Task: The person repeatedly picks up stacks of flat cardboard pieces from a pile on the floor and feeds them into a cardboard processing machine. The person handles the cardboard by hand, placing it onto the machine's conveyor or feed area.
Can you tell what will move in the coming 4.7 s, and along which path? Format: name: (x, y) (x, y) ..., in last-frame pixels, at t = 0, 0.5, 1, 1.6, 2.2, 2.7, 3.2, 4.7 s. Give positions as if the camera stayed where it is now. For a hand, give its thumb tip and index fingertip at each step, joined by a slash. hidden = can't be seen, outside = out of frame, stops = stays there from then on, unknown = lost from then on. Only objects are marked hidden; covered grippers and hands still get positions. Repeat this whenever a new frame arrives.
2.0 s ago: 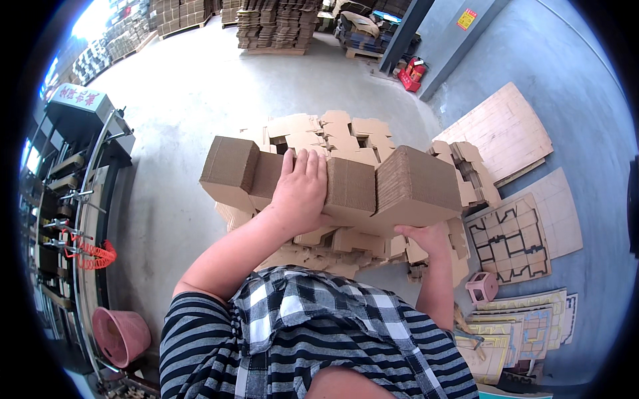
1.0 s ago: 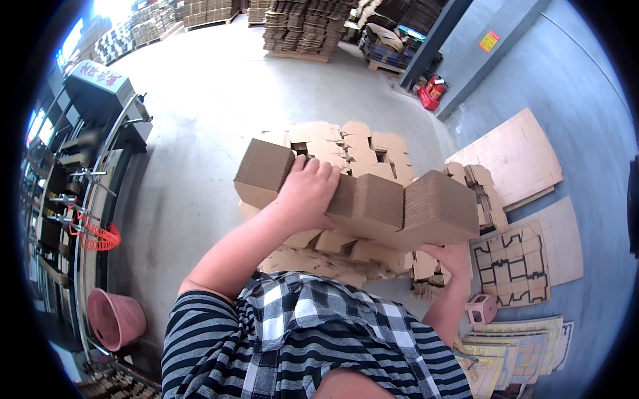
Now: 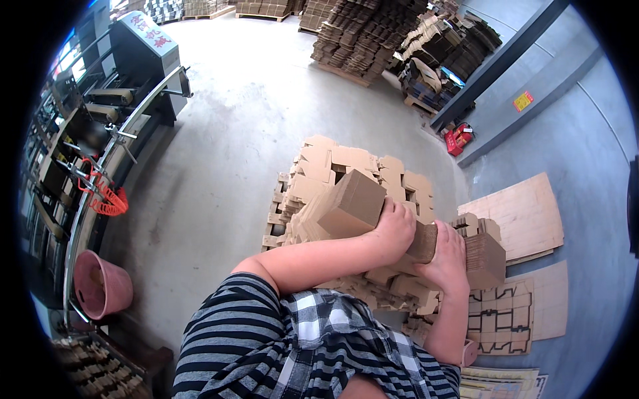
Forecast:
stack of brown die-cut cardboard blanks: (417, 239) (435, 234) (497, 140) (228, 73) (67, 113) hidden hidden (57, 139)
left hand: (396, 245)/(406, 213) (443, 243)/(449, 219) (366, 289)/(387, 272) (175, 279)/(161, 258) (113, 295)/(101, 282) (83, 274)/(78, 264) (71, 273)/(68, 266) (80, 266)/(78, 259)
right hand: (419, 265)/(440, 220) (438, 253)/(468, 227) (504, 174)/(515, 157) (299, 87)/(293, 74) (92, 90)/(89, 89) unknown

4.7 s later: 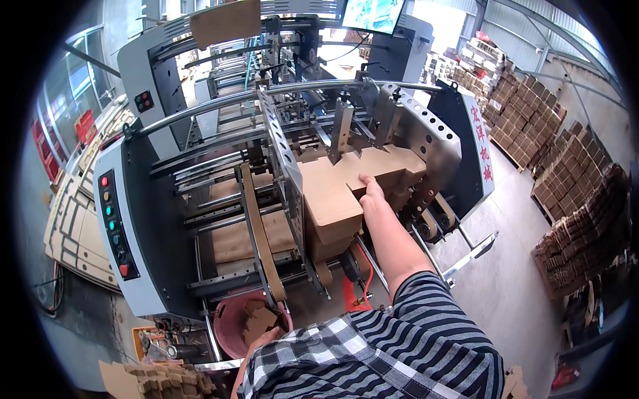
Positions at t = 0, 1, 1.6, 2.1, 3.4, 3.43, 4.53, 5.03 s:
stack of brown die-cut cardboard blanks: (357, 182) (341, 194) (349, 192) stops
left hand: (281, 341)/(279, 326) (279, 342)/(279, 329) (279, 346)/(278, 333) (279, 349)/(276, 336) (285, 349)/(281, 336) (285, 349)/(281, 337) (290, 364)/(282, 348) (301, 393)/(289, 386)
right hand: (359, 173)/(361, 172) (358, 180)/(355, 189) (414, 162)/(408, 175) (413, 169)/(408, 185) (385, 201)/(388, 201) (389, 201)/(392, 200) (370, 186)/(362, 176) (288, 365)/(270, 364)

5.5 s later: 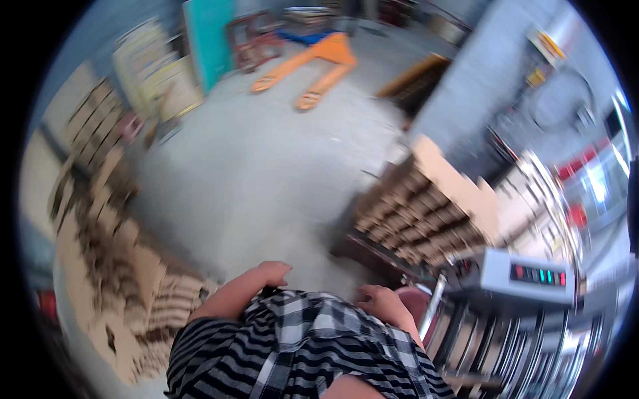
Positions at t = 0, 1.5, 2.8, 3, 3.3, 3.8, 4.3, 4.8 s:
stack of brown die-cut cardboard blanks: hidden (80, 268) (90, 267) (88, 267) (87, 266) (81, 264) (76, 262) (64, 264)
left hand: (285, 286)/(290, 271) (105, 316)/(109, 335) (102, 326)/(116, 340) (96, 323)/(109, 330) (95, 318)/(108, 329) (94, 315)/(105, 331) (85, 311)/(96, 333) (74, 297)/(77, 340)
right hand: (361, 305)/(363, 290) (159, 177)/(152, 177) (75, 225)/(83, 231) (73, 225)/(81, 231) (72, 224)/(79, 230) (66, 213)/(71, 225) (64, 210)/(68, 223) (68, 209)/(64, 218)

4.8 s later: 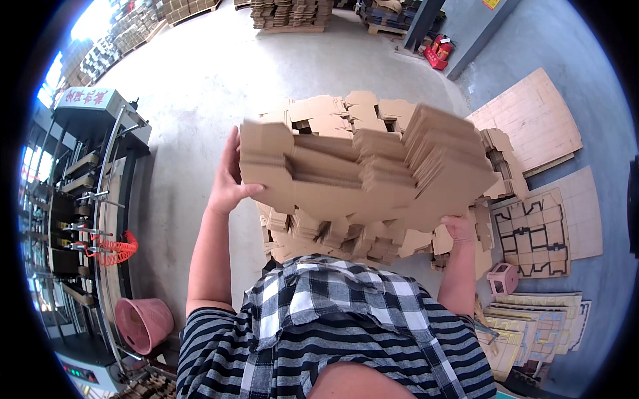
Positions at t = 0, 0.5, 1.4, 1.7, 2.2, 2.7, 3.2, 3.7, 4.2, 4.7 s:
stack of brown die-cut cardboard blanks: (359, 175) (360, 196) (360, 193) (358, 197) (360, 191) (359, 190) (356, 197) (357, 195) (359, 193) (374, 188)
left hand: (266, 187)/(238, 127) (274, 216)/(246, 151) (275, 214)/(254, 148) (272, 216)/(251, 150) (277, 213)/(256, 152) (277, 213)/(256, 157) (273, 221)/(250, 165) (300, 233)/(291, 142) (335, 219)/(347, 155) (334, 215)/(337, 161)
right hand: (441, 217)/(444, 193) (432, 235)/(437, 212) (429, 234)/(432, 211) (432, 236)/(434, 215) (432, 232)/(435, 212) (429, 232)/(432, 210) (427, 235)/(431, 213) (425, 234)/(427, 214) (420, 230)/(426, 199) (430, 224)/(453, 175)

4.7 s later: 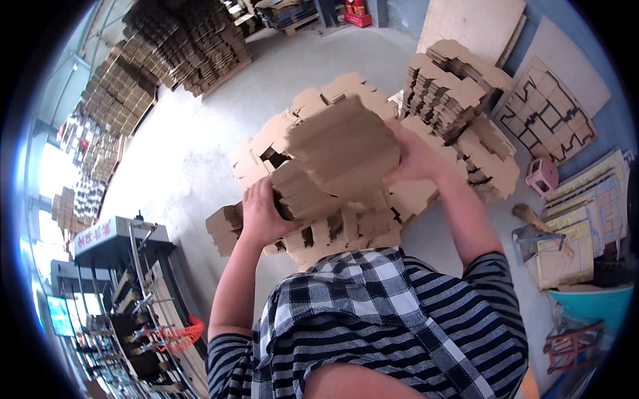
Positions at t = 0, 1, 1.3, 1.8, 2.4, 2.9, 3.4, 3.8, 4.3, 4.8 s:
stack of brown die-cut cardboard blanks: (310, 180) (216, 171) (217, 169) (221, 176) (218, 173) (224, 166) (242, 146) (294, 166) (306, 179) (309, 183)
left hand: (297, 220)/(271, 176) (223, 235)/(239, 195) (223, 236)/(240, 195) (219, 236)/(235, 192) (212, 229)/(224, 186) (224, 226)/(233, 186) (230, 221)/(229, 183) (273, 209)/(253, 159) (289, 215)/(272, 169) (304, 213)/(272, 164)
right hand: (386, 177)/(373, 117) (233, 141)/(221, 110) (192, 124)/(186, 109) (238, 122)/(229, 104) (308, 133)/(300, 117) (340, 138)/(335, 112) (362, 168)/(365, 95) (367, 186)/(368, 163) (379, 203)/(386, 164) (387, 190)/(383, 153)

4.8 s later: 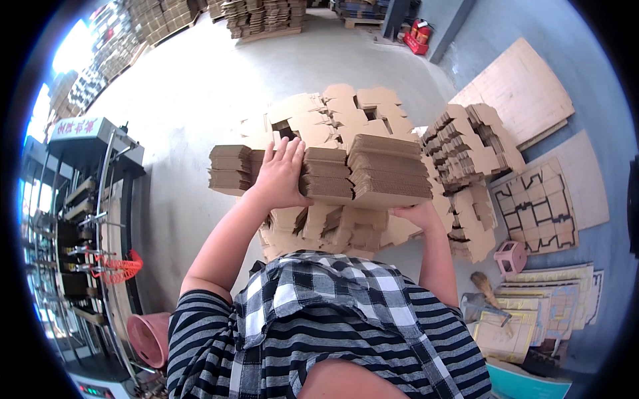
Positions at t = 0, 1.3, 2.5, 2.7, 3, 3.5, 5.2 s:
left hand: (309, 201)/(300, 141) (327, 200)/(304, 140) (322, 206)/(306, 146) (311, 202)/(295, 143) (315, 200)/(301, 146) (325, 195)/(302, 142) (317, 198)/(306, 142)
right hand: (390, 213)/(399, 179) (395, 207)/(398, 185) (388, 213)/(389, 189) stops

